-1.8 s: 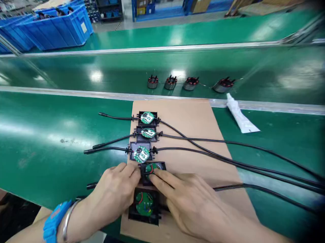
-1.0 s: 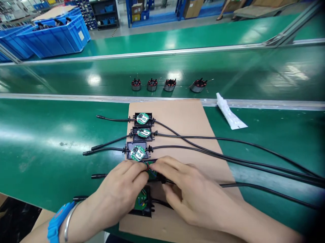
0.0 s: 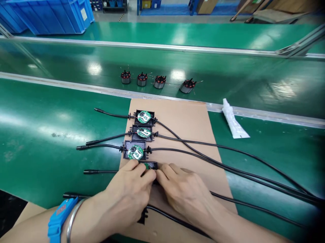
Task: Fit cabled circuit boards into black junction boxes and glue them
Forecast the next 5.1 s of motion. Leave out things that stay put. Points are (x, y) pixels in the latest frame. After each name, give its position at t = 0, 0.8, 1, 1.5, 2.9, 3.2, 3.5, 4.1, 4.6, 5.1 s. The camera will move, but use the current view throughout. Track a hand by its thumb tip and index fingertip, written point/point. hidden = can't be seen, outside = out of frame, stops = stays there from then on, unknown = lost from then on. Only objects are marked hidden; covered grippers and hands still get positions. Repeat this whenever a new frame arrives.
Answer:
black junction box with cabled board: (150, 170) (152, 185) (147, 188) stops
left hand: (148, 195)/(146, 186) (148, 206)/(158, 187) (120, 164)/(133, 157) (117, 153)/(120, 156) (120, 153)/(121, 158) (120, 154)/(118, 162) (115, 161)/(122, 162) (120, 155)/(118, 163) (129, 164)/(136, 163) (132, 167)/(133, 170)
right hand: (166, 179)/(161, 183) (171, 181)/(166, 189) (164, 160)/(154, 157) (164, 169)/(152, 172) (141, 164)/(126, 153) (138, 163)/(130, 158) (135, 168)/(135, 172) (122, 177)/(129, 181) (156, 172)/(152, 163) (153, 159)/(152, 166)

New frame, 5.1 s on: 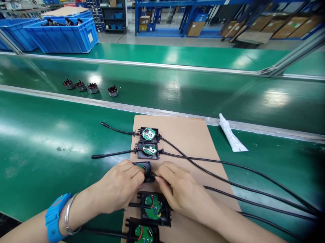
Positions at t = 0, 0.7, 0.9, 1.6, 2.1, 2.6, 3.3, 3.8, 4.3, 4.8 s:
black junction box: (148, 151) (148, 151) (148, 151) (148, 151) (148, 151) (148, 150) (144, 147) (147, 152) (152, 161) (154, 161)
black junction box: (144, 171) (143, 171) (144, 170) (143, 170) (145, 184) stops
round circuit board with cables: (149, 150) (149, 150) (149, 150) (149, 150) (150, 148) (149, 149) (144, 146) (147, 152) (153, 161) (154, 160)
round circuit board with cables: (142, 169) (142, 169) (142, 168) (142, 166) (143, 184) stops
left hand: (138, 183)/(140, 187) (138, 185)/(142, 186) (137, 183)/(146, 178) (135, 187)/(149, 173) (132, 149)/(132, 151) (139, 147)/(138, 149) (132, 142)/(135, 145) (131, 147)/(133, 153) (133, 170)/(149, 160) (145, 168)/(153, 162)
right hand: (160, 175)/(160, 183) (156, 166)/(162, 179) (158, 166)/(160, 176) (159, 172)/(156, 176) (172, 155)/(166, 152) (165, 157)/(157, 158) (151, 156)/(146, 154) (154, 160)/(148, 156) (166, 170)/(157, 166) (173, 173)/(159, 163)

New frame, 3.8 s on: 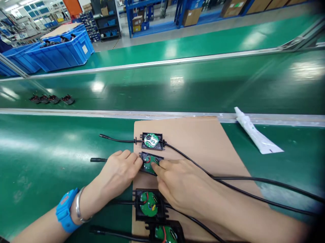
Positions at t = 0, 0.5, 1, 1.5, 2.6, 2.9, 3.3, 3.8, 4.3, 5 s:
black junction box: (152, 141) (152, 141) (152, 141) (152, 141) (152, 141) (152, 141) (153, 145) (154, 144) (152, 143) (150, 151)
black junction box: (151, 164) (158, 175) (160, 176) (160, 176) (156, 176) (159, 176) stops
round circuit board with cables: (151, 140) (151, 140) (151, 140) (151, 140) (151, 140) (151, 140) (154, 137) (154, 144) (152, 143) (151, 152)
round circuit board with cables: (151, 163) (159, 176) (160, 175) (160, 174) (155, 173) (158, 176) stops
left hand: (131, 160)/(134, 167) (136, 189)/(153, 175) (148, 187)/(158, 178) (152, 195)/(161, 188) (153, 203)/(171, 182) (149, 183)/(164, 168) (135, 139)/(137, 139) (142, 138)/(140, 139) (138, 139)/(143, 136) (132, 154)/(136, 154)
right hand: (158, 175)/(152, 169) (174, 188)/(164, 182) (183, 192)/(165, 178) (178, 181)/(174, 186) (179, 178)/(171, 178) (175, 167)/(170, 170) (178, 151)/(171, 147) (170, 147)/(165, 152) (162, 146)/(153, 146) (164, 155)/(155, 155)

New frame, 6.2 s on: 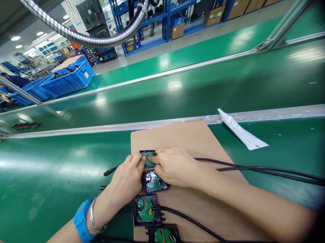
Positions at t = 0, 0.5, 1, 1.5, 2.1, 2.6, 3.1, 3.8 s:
round circuit board with cables: (149, 159) (151, 159) (150, 159) (152, 158) (147, 157) (146, 159) (142, 161) (144, 162)
left hand: (135, 171)/(145, 158) (147, 169)/(154, 167) (144, 171)/(152, 168) (146, 172)/(157, 161) (142, 177)/(156, 158) (132, 159)/(136, 155) (133, 166)/(137, 163) outside
right hand: (157, 163)/(152, 163) (171, 165)/(160, 158) (162, 157)/(164, 164) (166, 159)/(165, 164) (164, 155)/(158, 155) (153, 157)/(149, 156) (144, 169)/(140, 162) outside

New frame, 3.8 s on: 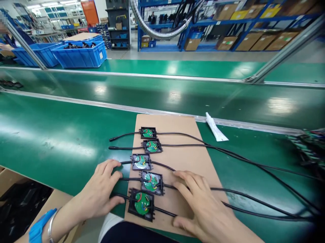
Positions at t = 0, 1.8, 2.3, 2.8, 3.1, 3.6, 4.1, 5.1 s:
bundle of cabled junction boxes: hidden (135, 97) (93, 92) stops
left hand: (119, 196)/(121, 181) (123, 97)/(122, 94) (97, 125)/(94, 117) (14, 218)/(11, 214) (26, 206)/(24, 202) (24, 206)/(22, 203) (13, 207)/(12, 204) unknown

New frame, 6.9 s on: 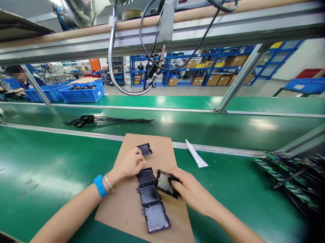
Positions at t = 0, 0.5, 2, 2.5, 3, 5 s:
empty black box shell: (149, 194) (151, 193) (139, 193) stops
empty black box shell: (168, 184) (148, 145) hidden hidden hidden hidden
empty black box shell: (145, 149) (144, 160) (148, 163) hidden hidden hidden
bunch of cabled circuit boards: hidden hidden outside outside hidden (96, 153)
left hand: (144, 161)/(145, 164) (151, 200)/(147, 165) unknown
right hand: (175, 185)/(164, 184) (149, 143)/(148, 141) (160, 171)/(159, 159) outside unknown

